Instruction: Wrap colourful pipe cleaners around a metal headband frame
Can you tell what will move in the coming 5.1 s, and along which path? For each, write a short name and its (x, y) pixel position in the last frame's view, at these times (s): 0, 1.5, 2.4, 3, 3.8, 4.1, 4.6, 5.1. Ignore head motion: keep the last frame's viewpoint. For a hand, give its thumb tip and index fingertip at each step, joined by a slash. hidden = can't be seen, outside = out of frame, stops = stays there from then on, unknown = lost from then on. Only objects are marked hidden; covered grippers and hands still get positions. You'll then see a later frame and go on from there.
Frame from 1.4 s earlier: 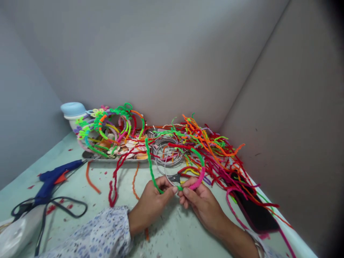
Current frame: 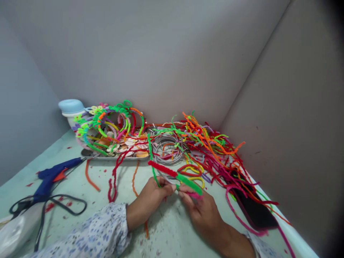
metal headband wrapped in red, green and pink: (195, 188) (194, 166) (193, 166) (199, 165) (201, 168) (199, 180) (189, 196) (202, 164)
green pipe cleaner: (153, 166) (169, 158) (171, 156) (173, 155) (165, 156) (157, 164) (152, 171) (170, 161)
left hand: (176, 187)/(171, 194) (182, 188)/(180, 188) (180, 190)/(176, 191) (180, 187)/(177, 190) (178, 186)/(176, 190) (176, 188)/(174, 190) (173, 189)/(170, 195) (177, 183)/(174, 179)
right hand: (184, 195)/(179, 193) (184, 184)/(183, 184) (184, 187)/(183, 190) (184, 184)/(183, 187) (180, 189)/(180, 191) (181, 193)/(178, 194) (180, 200)/(176, 203) (184, 184)/(183, 187)

